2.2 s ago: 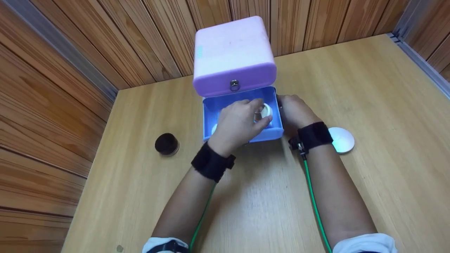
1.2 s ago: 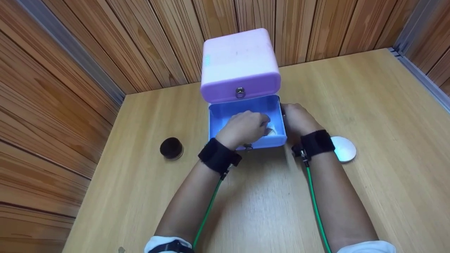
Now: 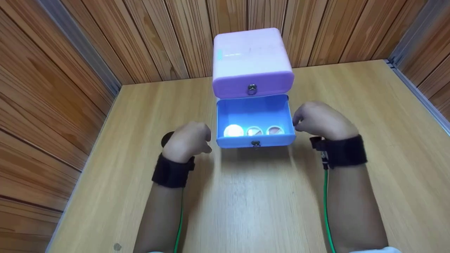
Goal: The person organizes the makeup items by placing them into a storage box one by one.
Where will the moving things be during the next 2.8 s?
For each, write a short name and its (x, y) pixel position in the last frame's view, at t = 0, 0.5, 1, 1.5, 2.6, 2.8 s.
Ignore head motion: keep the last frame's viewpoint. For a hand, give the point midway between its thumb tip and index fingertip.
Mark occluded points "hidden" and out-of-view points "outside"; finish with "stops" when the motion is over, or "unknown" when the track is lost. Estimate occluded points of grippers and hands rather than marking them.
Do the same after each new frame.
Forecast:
blue drawer: (255, 123) (254, 123) (255, 123) (253, 120) (254, 112) (254, 111)
left hand: (210, 150) (220, 150) (219, 148) (218, 138) (221, 121) (223, 122)
right hand: (300, 129) (293, 139) (297, 140) (296, 134) (297, 117) (296, 116)

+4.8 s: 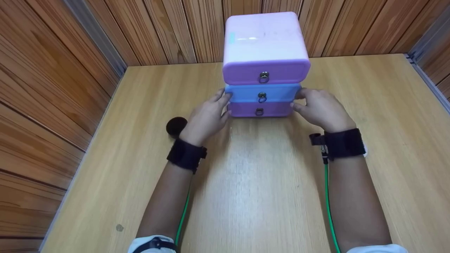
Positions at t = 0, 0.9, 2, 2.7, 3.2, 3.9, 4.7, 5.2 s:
purple drawer: (260, 110) (261, 109) (260, 121) (262, 131) stops
round silver compact: hidden (350, 147) (350, 147) (350, 147) (349, 146) (347, 144) (325, 117) (281, 121)
left hand: (235, 104) (234, 99) (233, 98) (234, 99) (233, 99) (233, 95) (230, 91) (230, 92)
right hand: (294, 102) (262, 121) (265, 144) (267, 164) (319, 138) (343, 148) (319, 118) (277, 122)

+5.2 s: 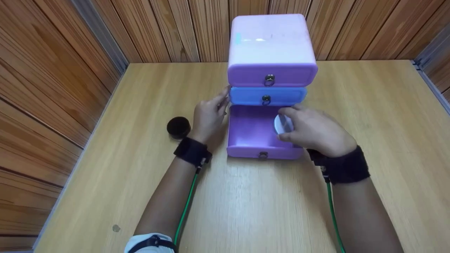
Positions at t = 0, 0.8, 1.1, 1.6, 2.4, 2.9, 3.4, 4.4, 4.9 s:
round silver compact: (285, 125) (280, 136) (280, 139) stops
round black-lidded jar: (179, 127) (179, 127) (179, 127) (179, 127) (179, 127) (179, 127) (180, 130) (201, 113) (224, 116)
left hand: (233, 94) (233, 93) (234, 93) (233, 93) (233, 93) (223, 100) (191, 121) (209, 112) (236, 117)
right hand: (281, 127) (279, 140) (282, 140) (285, 126) (304, 90) stops

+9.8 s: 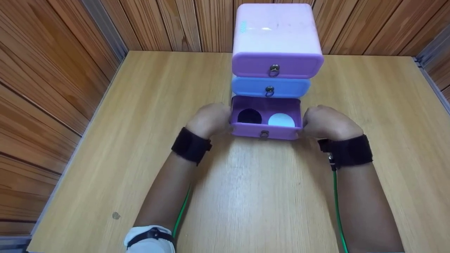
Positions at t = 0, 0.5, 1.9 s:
purple drawer: (266, 119) (266, 115) (265, 104)
left hand: (232, 129) (233, 120) (237, 116)
right hand: (309, 137) (306, 127) (300, 114)

